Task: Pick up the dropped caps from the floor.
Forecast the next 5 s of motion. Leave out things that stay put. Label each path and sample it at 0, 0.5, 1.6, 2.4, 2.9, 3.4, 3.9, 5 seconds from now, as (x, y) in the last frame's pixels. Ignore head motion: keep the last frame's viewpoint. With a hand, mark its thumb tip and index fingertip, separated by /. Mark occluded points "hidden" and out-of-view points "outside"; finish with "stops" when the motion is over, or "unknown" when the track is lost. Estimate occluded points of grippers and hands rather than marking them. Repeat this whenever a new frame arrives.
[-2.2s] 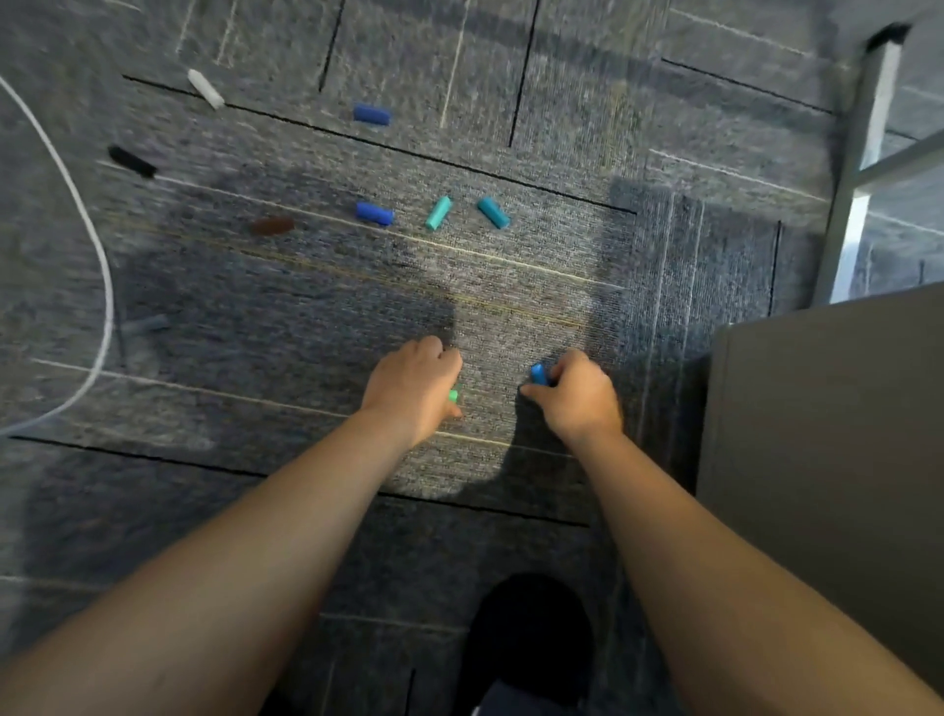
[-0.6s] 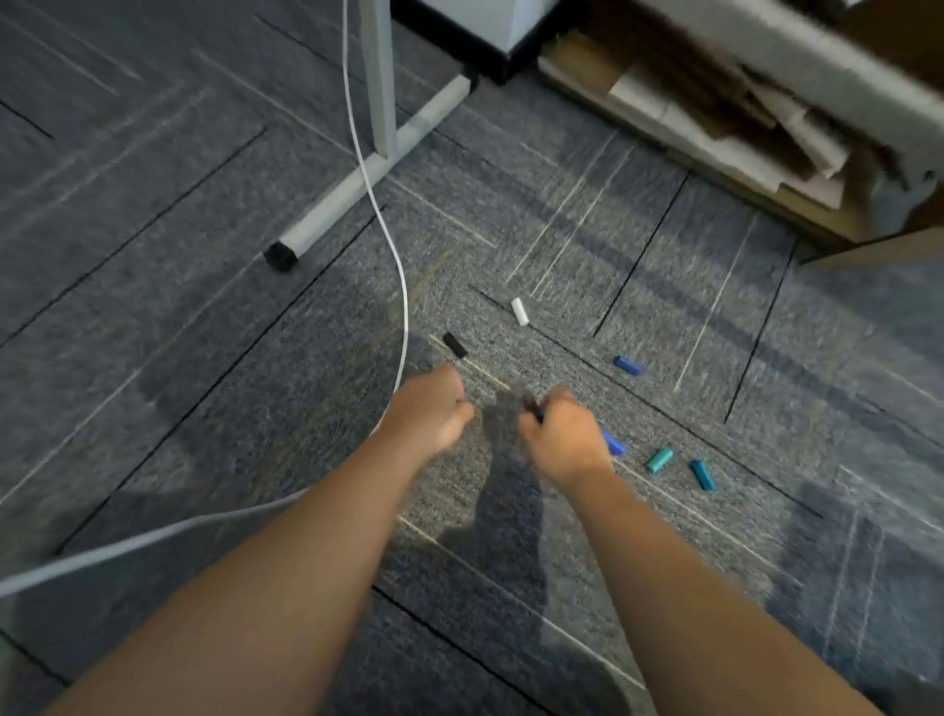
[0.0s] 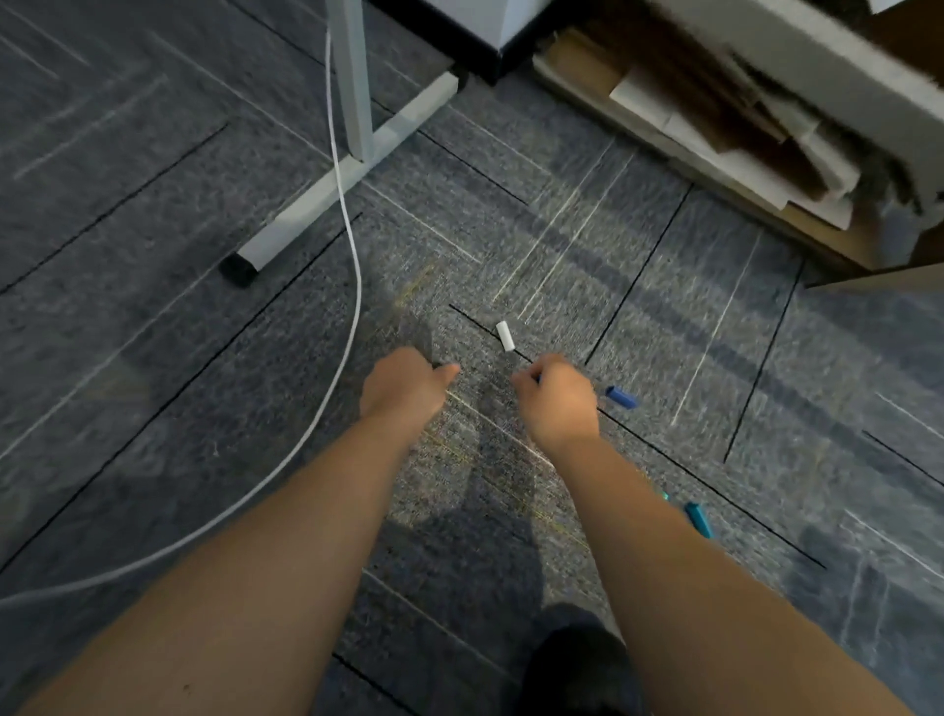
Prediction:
black cap: (438, 366) hidden hidden hidden (601, 444) hidden hidden hidden
white cap: (504, 335) (499, 332) hidden hidden hidden (711, 81) hidden hidden
royal blue cap: (602, 485) (602, 485) (602, 485) (603, 489) (621, 452) (592, 25) hidden hidden
mint green cap: hidden hidden (653, 506) (708, 514) (673, 496) (698, 51) hidden hidden
left hand: (454, 359)/(426, 389) (442, 354)/(426, 365) (622, 400)/(609, 384) (603, 490)/(589, 467) (629, 456)/(603, 448) (605, 61)/(585, 72) unknown
right hand: (524, 371)/(525, 379) (500, 338)/(504, 331) (654, 468)/(673, 497) (700, 510)/(709, 507) (659, 492)/(673, 518) (665, 80)/(665, 111) unknown

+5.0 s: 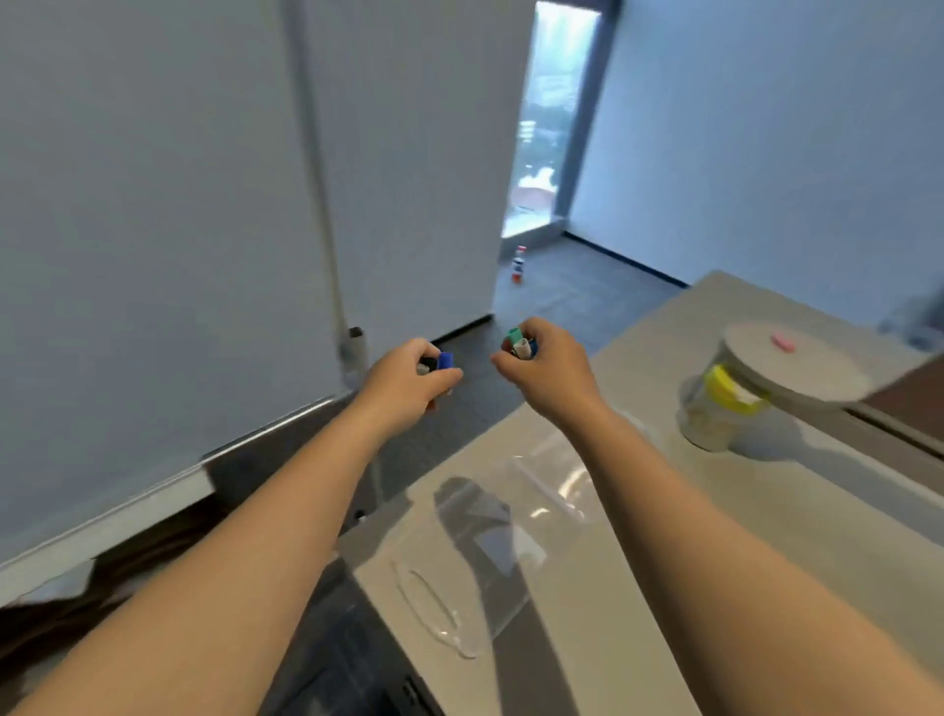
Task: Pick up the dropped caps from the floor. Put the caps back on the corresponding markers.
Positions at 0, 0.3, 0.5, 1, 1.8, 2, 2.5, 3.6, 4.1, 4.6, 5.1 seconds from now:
white cap: (522, 348) (745, 473) (941, 660) outside outside outside outside stops
royal blue cap: (445, 360) (648, 449) (790, 579) outside stops
mint green cap: (515, 337) (739, 456) (937, 639) outside outside outside outside stops
white marker with light brown end: hidden hidden outside outside outside outside outside outside (943, 699) outside outside
left hand: (456, 368)/(447, 368) (652, 463)/(643, 465) (794, 594)/(779, 582) outside outside outside outside (938, 668)/outside outside outside outside
right hand: (496, 351)/(510, 359) (710, 455)/(719, 464) (892, 629)/(899, 647) outside outside outside outside outside outside outside outside

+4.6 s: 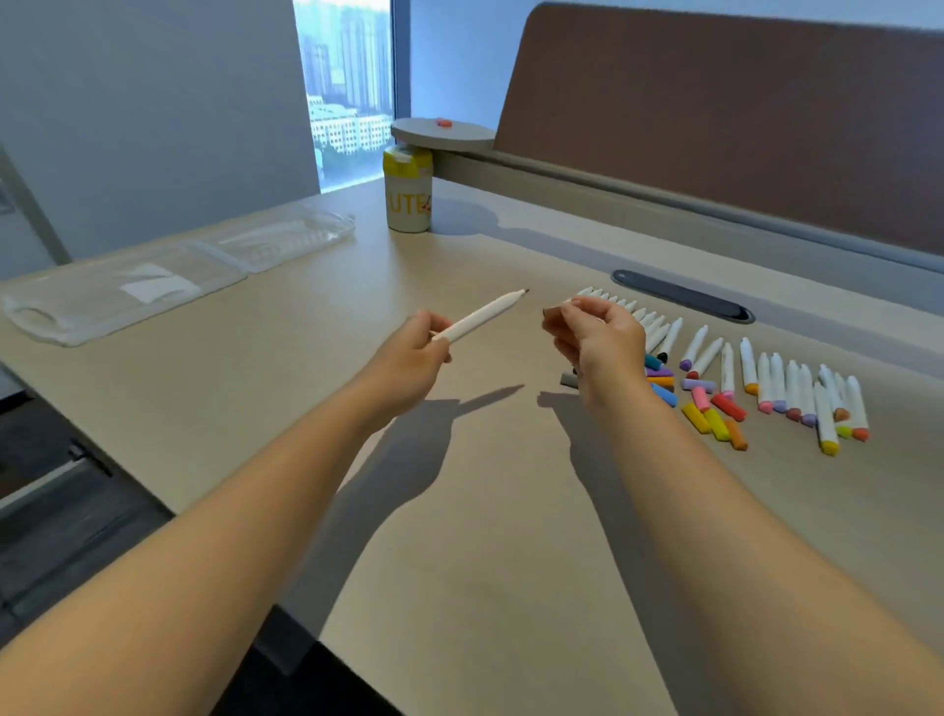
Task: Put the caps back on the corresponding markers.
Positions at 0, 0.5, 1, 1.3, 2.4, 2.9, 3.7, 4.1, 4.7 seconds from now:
teal cap: (641, 360) (641, 360) (641, 360) (641, 360) (641, 360) (649, 363) (546, 310) (539, 314) (529, 248)
light brown cap: (552, 313) (557, 310) (575, 304) (574, 269) (530, 275) stops
white marker with light brown end: (475, 319) (487, 340) (534, 316) (535, 290) (518, 288) stops
white marker with teal end: (568, 304) (568, 304) (568, 304) (568, 304) (622, 292) (708, 308) (605, 328) (576, 328) (554, 284)
left hand: (445, 330)/(458, 336) (452, 342)/(461, 361) (521, 304)/(513, 331) (523, 288)/(519, 310) (543, 306)/(543, 296) (643, 343)/(648, 329) (533, 300)/(542, 306) (528, 297)/(528, 302) (554, 269)/(553, 277)
right hand: (565, 307)/(563, 300) (572, 305)/(565, 299) (591, 297)/(578, 296) (595, 259)/(575, 266) (618, 297)/(621, 307) (706, 328)/(698, 319) (618, 328)/(607, 316) (579, 323)/(576, 313) (563, 294)/(563, 292)

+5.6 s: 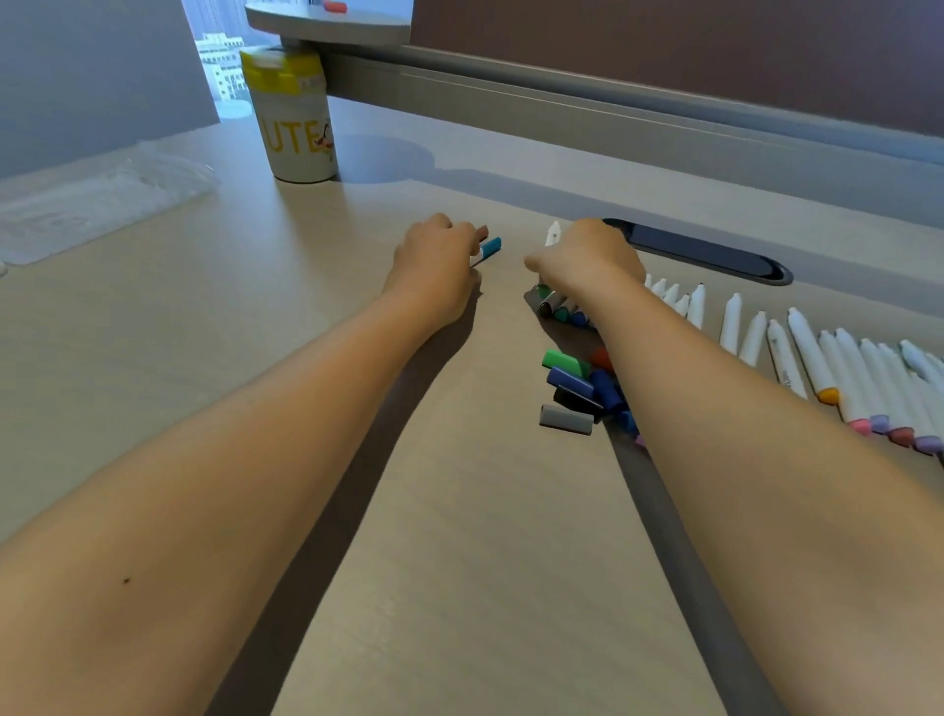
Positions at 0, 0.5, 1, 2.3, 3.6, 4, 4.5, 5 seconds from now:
green cap: (563, 363) (583, 370) (507, 312) (485, 209) (499, 247) stops
white marker with teal end: (475, 258) (453, 274) stops
white marker with green end: (549, 258) (631, 262) (601, 302) (533, 287) (462, 276) stops
white marker with dark brown end: (574, 287) (574, 287) (574, 287) hidden (661, 269) (849, 315) (837, 335) (740, 330)
left hand: (477, 259)/(469, 230) (570, 353)/(576, 337) (487, 290)/(497, 286) (525, 245)/(537, 260) (553, 316)/(547, 300) (676, 372)/(670, 361) (692, 399)/(661, 386) (645, 324)/(635, 309)
right hand: (534, 253)/(551, 258) (645, 294)/(638, 273) (634, 304)/(616, 295) (574, 280)/(562, 281) (668, 294)/(651, 285) (843, 353)/(821, 341) (835, 366)/(831, 359) (792, 334)/(759, 318)

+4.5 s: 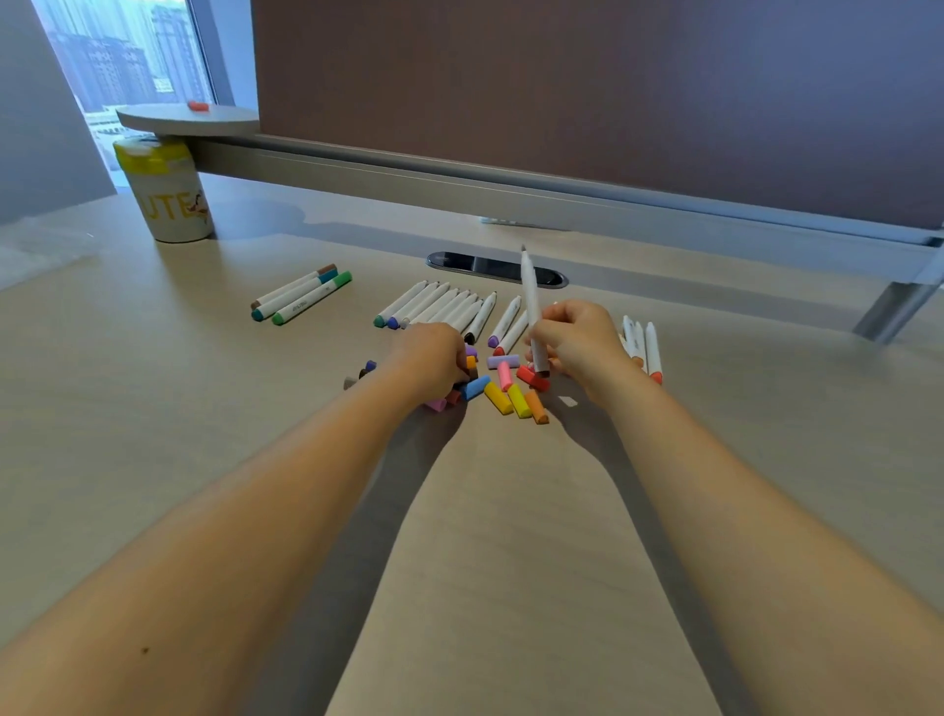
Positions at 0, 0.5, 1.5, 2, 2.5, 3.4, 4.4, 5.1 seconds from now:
dark brown cap: hidden (413, 309) (378, 318) (304, 237) (351, 263) (346, 278) stops
mint green cap: (423, 357) (423, 357) (423, 357) (423, 357) (423, 357) (423, 357) hidden (333, 306)
white marker with dark brown end: (533, 309) (470, 312) (412, 321) (351, 271) (328, 283) (306, 295) stops
white marker with mint green end: (400, 303) (400, 303) (400, 303) (400, 303) (400, 303) (423, 288) (503, 311) (391, 325)
left hand: (467, 366)/(456, 363) (405, 313)/(408, 306) (363, 305)/(374, 307) (352, 258)/(359, 266) (314, 286)/(319, 269) (304, 334)/(309, 328) (434, 334)/(421, 330) (321, 298)/(327, 296)
right hand: (532, 328)/(528, 324) (491, 309)/(482, 303) (420, 309)/(421, 308) (368, 277)/(372, 278) (380, 278)/(403, 290) (421, 296)/(423, 305) (497, 310)/(499, 315) (401, 325)/(400, 315)

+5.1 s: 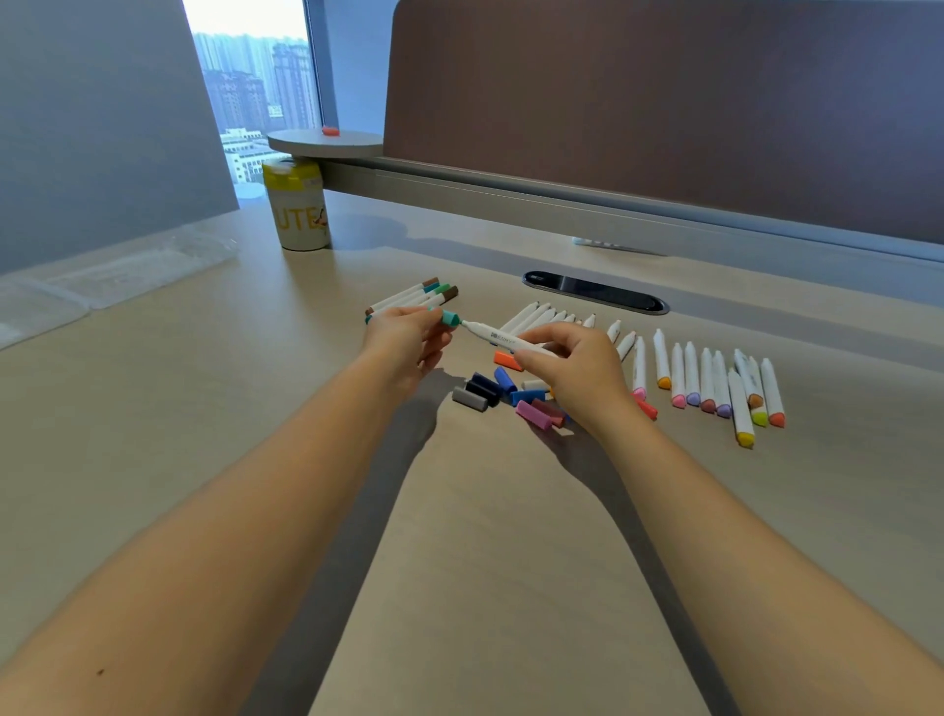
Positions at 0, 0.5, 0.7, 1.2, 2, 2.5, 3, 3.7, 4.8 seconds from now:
royal blue cap: (504, 379) (504, 379) (504, 379) (504, 379) (504, 379) (504, 379) (515, 378) (489, 323) (430, 264)
mint green cap: (450, 319) (446, 323) (441, 310) (421, 258) (453, 294) (459, 295) (459, 295) (459, 295) hidden
white marker with mint green end: (506, 341) (486, 339) (475, 324) (452, 306) (436, 303) (425, 314) (425, 314) (425, 314) hidden
white marker with royal blue end: (518, 317) (518, 317) (515, 317) (510, 314) (501, 311) (562, 315) (590, 328) (555, 319) (473, 293)
left hand: (439, 311)/(442, 309) (434, 313)/(436, 314) (431, 297)/(434, 300) (449, 287)/(454, 292) (435, 307)/(431, 285) (483, 365)/(490, 360) (515, 377)/(520, 357) (481, 319)/(483, 317) (471, 278)/(471, 284)
right hand: (514, 342)/(511, 332) (488, 336)/(486, 335) (482, 321)/(496, 332) (468, 307)/(466, 308) (499, 309)/(507, 325) (560, 325)/(551, 327) (587, 346)/(578, 341) (580, 327)/(570, 314) (490, 298)/(495, 298)

